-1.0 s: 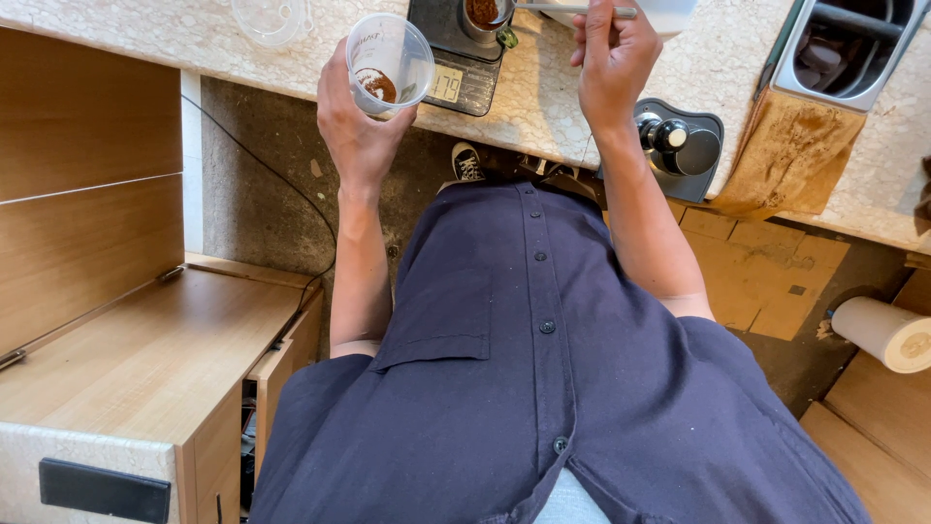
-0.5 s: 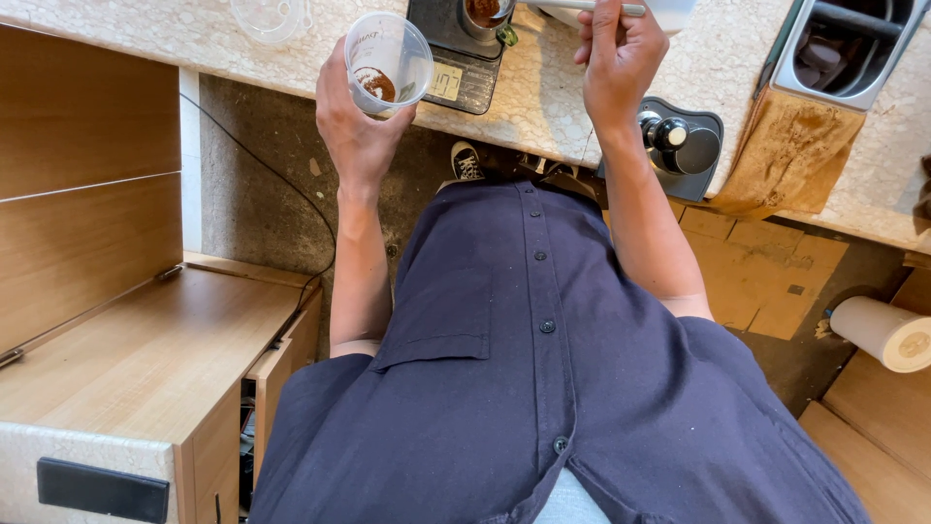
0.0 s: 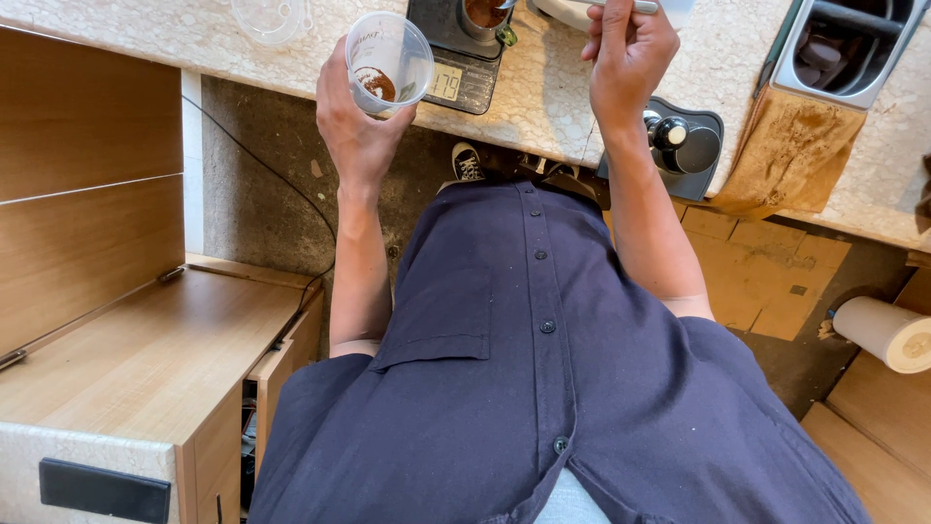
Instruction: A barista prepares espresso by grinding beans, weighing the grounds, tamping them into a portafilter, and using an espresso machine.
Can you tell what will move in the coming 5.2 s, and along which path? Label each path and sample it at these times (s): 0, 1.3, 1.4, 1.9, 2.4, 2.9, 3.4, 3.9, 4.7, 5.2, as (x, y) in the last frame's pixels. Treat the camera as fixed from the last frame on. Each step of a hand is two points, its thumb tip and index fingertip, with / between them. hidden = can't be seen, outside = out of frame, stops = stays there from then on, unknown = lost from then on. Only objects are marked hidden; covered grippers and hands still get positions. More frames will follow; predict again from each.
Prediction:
clear plastic cup: (388, 65) (387, 64) (386, 65) (386, 63) (388, 65) (430, 48) (399, 60) (381, 63) (393, 62) (341, 0)
metal spoon: (579, 3) (561, 5) (552, 7) (566, 5) (573, 4) (459, 82) outside (528, 12) (532, 24) (373, 1)
left hand: (413, 96)/(344, 40) (412, 95)/(341, 41) (413, 95)/(341, 41) (411, 95)/(340, 40) (413, 94)/(342, 40) (448, 87)/(390, 12) (425, 92)/(357, 32) (413, 92)/(341, 41) (415, 93)/(351, 37) (393, 8)/outside
right hand: outside/(593, 21) outside/(580, 22) (586, 1)/(570, 27) outside/(581, 23) outside/(591, 22) (486, 85)/(488, 89) (602, 3)/(584, 20) (555, 21)/(554, 35) (592, 22)/(561, 49) unknown

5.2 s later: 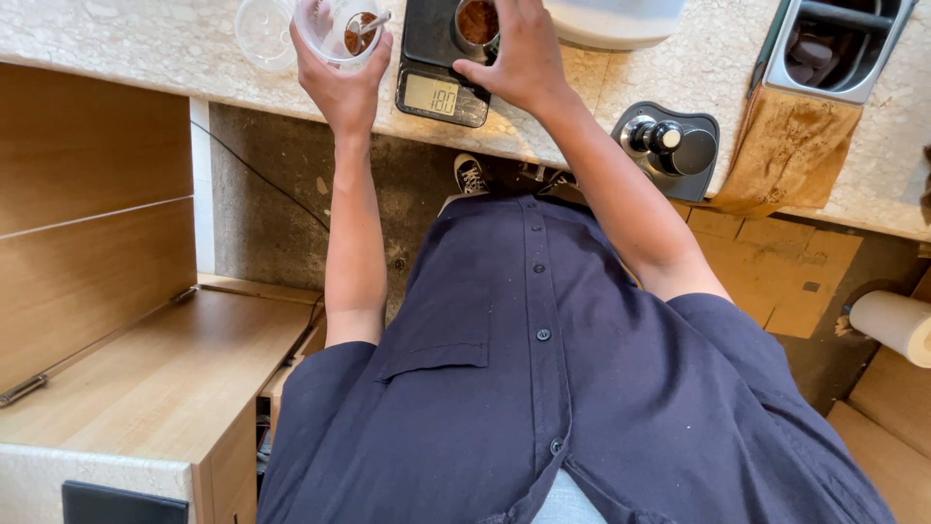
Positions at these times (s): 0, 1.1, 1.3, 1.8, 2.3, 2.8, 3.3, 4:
clear plastic cup: (342, 26) (409, 13) (409, 13) (409, 13) (409, 13) hidden hidden hidden
metal spoon: (372, 25) (438, 4) (438, 4) (438, 4) (438, 4) hidden hidden hidden
small dosing cup of coffee grounds: hidden (825, 161) (817, 155) (797, 163) (797, 163) (797, 163) hidden hidden
left hand: (391, 31)/outside (715, 199)/(712, 182) (783, 243)/(794, 222) (869, 246)/(894, 229) outside outside outside outside

